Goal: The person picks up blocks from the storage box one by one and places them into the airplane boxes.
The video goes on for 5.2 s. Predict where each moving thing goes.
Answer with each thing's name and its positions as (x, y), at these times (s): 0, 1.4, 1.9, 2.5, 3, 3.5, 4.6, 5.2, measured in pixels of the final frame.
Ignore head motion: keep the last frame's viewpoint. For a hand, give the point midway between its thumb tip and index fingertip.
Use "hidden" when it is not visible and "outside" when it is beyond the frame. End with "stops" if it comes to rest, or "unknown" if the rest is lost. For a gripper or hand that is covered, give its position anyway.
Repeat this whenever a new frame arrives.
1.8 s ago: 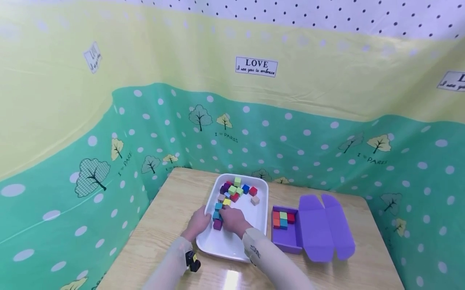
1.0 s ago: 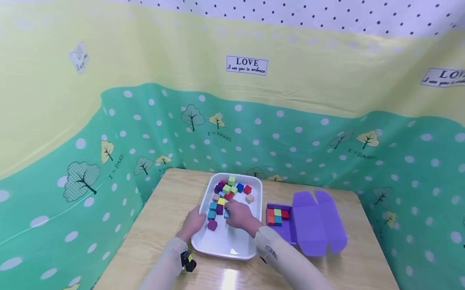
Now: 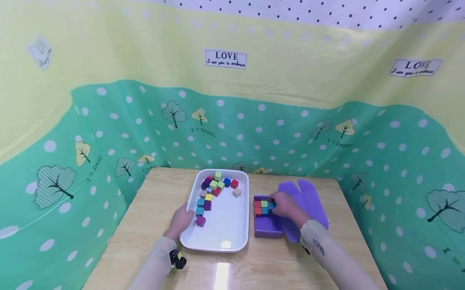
magenta-purple block: (201, 222) (201, 222) (201, 222) (201, 222) (199, 222) (199, 220) (246, 207) (259, 210)
right hand: (269, 209) (269, 213) (266, 211) (204, 218) (197, 225) (195, 224) (245, 211) (258, 214)

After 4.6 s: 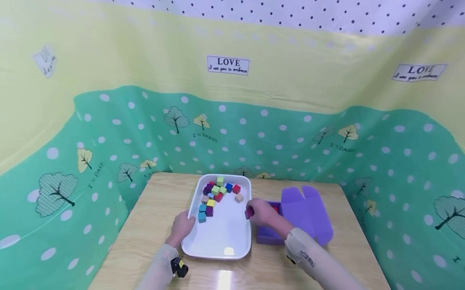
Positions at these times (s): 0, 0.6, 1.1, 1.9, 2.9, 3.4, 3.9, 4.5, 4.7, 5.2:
magenta-purple block: (248, 213) (262, 216) (261, 219) (259, 221) (261, 228) stops
right hand: (248, 218) (261, 220) (260, 223) (257, 224) (262, 233) (261, 231) (237, 223) (196, 223) (198, 224) (204, 226)

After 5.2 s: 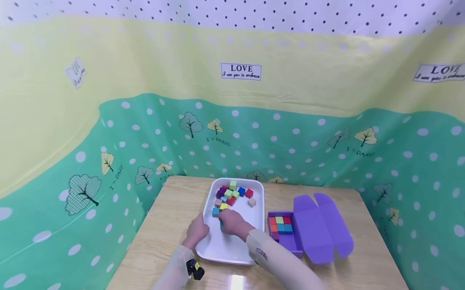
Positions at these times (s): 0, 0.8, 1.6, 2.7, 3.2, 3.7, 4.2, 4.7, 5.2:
teal block: (222, 225) (278, 223) (283, 231) stops
dark purple block: (222, 214) (222, 214) (222, 214) (222, 214) (222, 214) (222, 214) (221, 215) (222, 215) (244, 214)
right hand: (217, 228) (276, 226) (281, 236) (277, 234) (261, 223) (220, 221) (219, 223) (219, 220) (241, 217)

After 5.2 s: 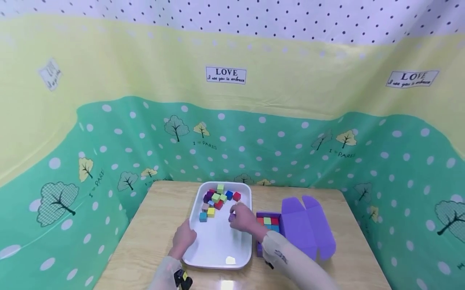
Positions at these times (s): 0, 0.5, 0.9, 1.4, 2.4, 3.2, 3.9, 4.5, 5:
dark purple block: (232, 217) (268, 222) (275, 227) (275, 230) (275, 234) (277, 236) stops
right hand: (228, 221) (266, 226) (274, 230) (277, 235) (275, 239) (274, 241) (219, 229) (196, 225) (198, 227)

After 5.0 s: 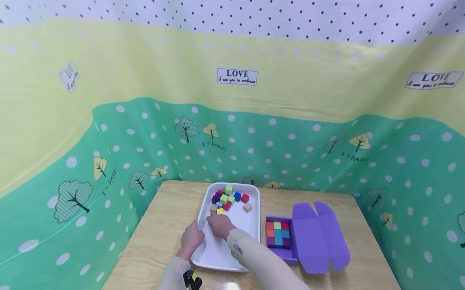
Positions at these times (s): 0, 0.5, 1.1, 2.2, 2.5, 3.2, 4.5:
teal block: (214, 219) (219, 220) (268, 221) (271, 245) (270, 247) (271, 246) hidden
right hand: (206, 228) (215, 223) (264, 225) (270, 251) (269, 253) (273, 251) (262, 253)

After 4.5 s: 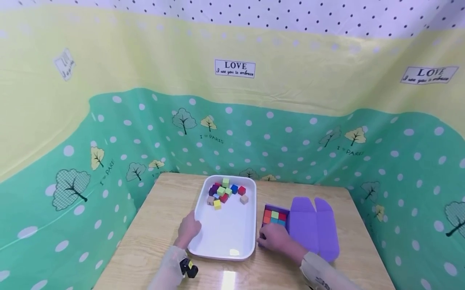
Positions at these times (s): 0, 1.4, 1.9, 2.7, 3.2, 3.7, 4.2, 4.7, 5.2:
yellow block: (217, 205) hidden hidden (241, 213) (269, 217) (274, 226) (274, 232) stops
right hand: (258, 243) (209, 211) (209, 208) (238, 215) (265, 220) (273, 230) (274, 235) stops

